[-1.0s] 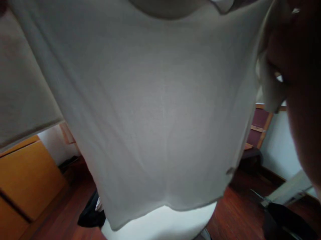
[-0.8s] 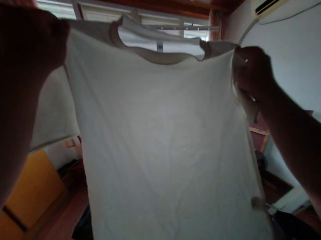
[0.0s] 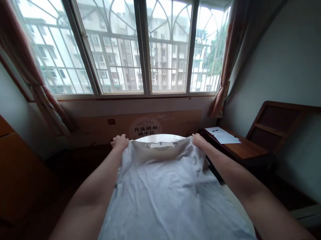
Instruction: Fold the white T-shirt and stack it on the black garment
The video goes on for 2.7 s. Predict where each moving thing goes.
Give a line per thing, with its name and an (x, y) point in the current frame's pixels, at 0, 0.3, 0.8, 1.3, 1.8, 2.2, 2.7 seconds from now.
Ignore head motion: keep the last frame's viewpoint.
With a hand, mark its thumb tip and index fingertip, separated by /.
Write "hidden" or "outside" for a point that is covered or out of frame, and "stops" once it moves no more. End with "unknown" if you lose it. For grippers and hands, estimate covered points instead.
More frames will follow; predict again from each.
white T-shirt: (171, 197) (171, 199) (171, 194) (171, 190) stops
left hand: (128, 138)/(126, 137) (137, 146)/(139, 147) (143, 148)/(146, 138) (147, 149)/(152, 146) (156, 149)/(157, 151) (156, 148)/(159, 148) (150, 146)/(153, 141)
right hand: (194, 139)/(191, 135) (183, 147)/(184, 147) (177, 145)/(174, 136) (175, 144)/(173, 142) (166, 150)/(162, 148) (166, 151)/(164, 149) (172, 142)/(169, 139)

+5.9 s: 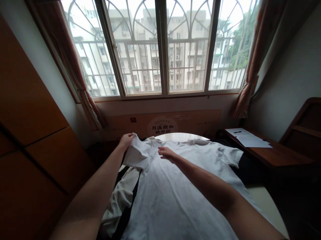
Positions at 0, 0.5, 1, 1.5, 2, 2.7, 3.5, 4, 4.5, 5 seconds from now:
white T-shirt: (183, 197) (179, 194) (184, 195) (188, 190) (187, 188) (188, 192) (192, 186) (185, 193) (192, 198) (190, 197)
left hand: (137, 135)/(136, 136) (153, 147)/(157, 143) (151, 171)/(153, 161) (147, 173)/(150, 170) (141, 169)/(143, 171) (160, 166)/(156, 158) (167, 175)/(164, 165) (167, 174)/(164, 164) (168, 160)/(167, 153) (171, 164)/(169, 157)

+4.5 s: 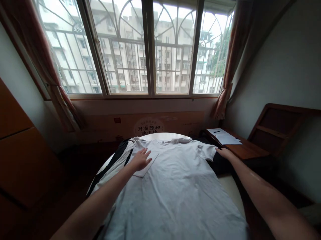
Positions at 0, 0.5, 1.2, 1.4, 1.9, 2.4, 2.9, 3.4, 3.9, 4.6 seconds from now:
white T-shirt: (173, 195) (171, 194) (174, 191) (175, 190) (175, 189) (176, 191) (175, 193) (173, 192) (173, 191) (173, 188)
left hand: (151, 161)/(150, 154) (154, 164)/(153, 157) (154, 165)/(153, 157) (154, 165)/(153, 158) (154, 165)/(153, 158) (154, 165)/(153, 158) (163, 154)/(162, 151) (199, 170)/(199, 162) (193, 160)/(195, 161) (178, 147)/(178, 144)

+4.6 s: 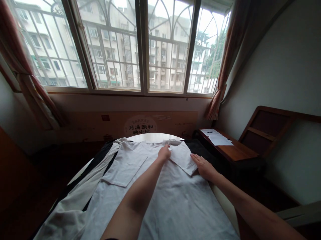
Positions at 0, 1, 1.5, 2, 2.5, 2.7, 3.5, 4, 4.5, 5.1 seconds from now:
left hand: (169, 151)/(170, 147) (187, 173)/(186, 175) (175, 171)/(178, 171) (117, 146)/(117, 145) (122, 147)/(121, 143) (124, 146)/(122, 143) (122, 144)/(125, 141) (134, 156)/(136, 149) (108, 177)/(115, 167) outside
right hand: (201, 166)/(191, 156) (198, 170)/(190, 162) (189, 155)/(185, 148) (182, 145)/(184, 138) (178, 141)/(178, 140) (175, 140)/(177, 144) (172, 139)/(171, 138) (166, 146)/(165, 139) (190, 196)/(181, 184) outside

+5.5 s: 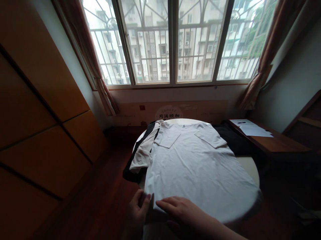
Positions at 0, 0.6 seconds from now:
left hand: (150, 194)/(148, 198) (159, 181)/(162, 184)
right hand: (171, 229)/(154, 206) (159, 213)/(162, 172)

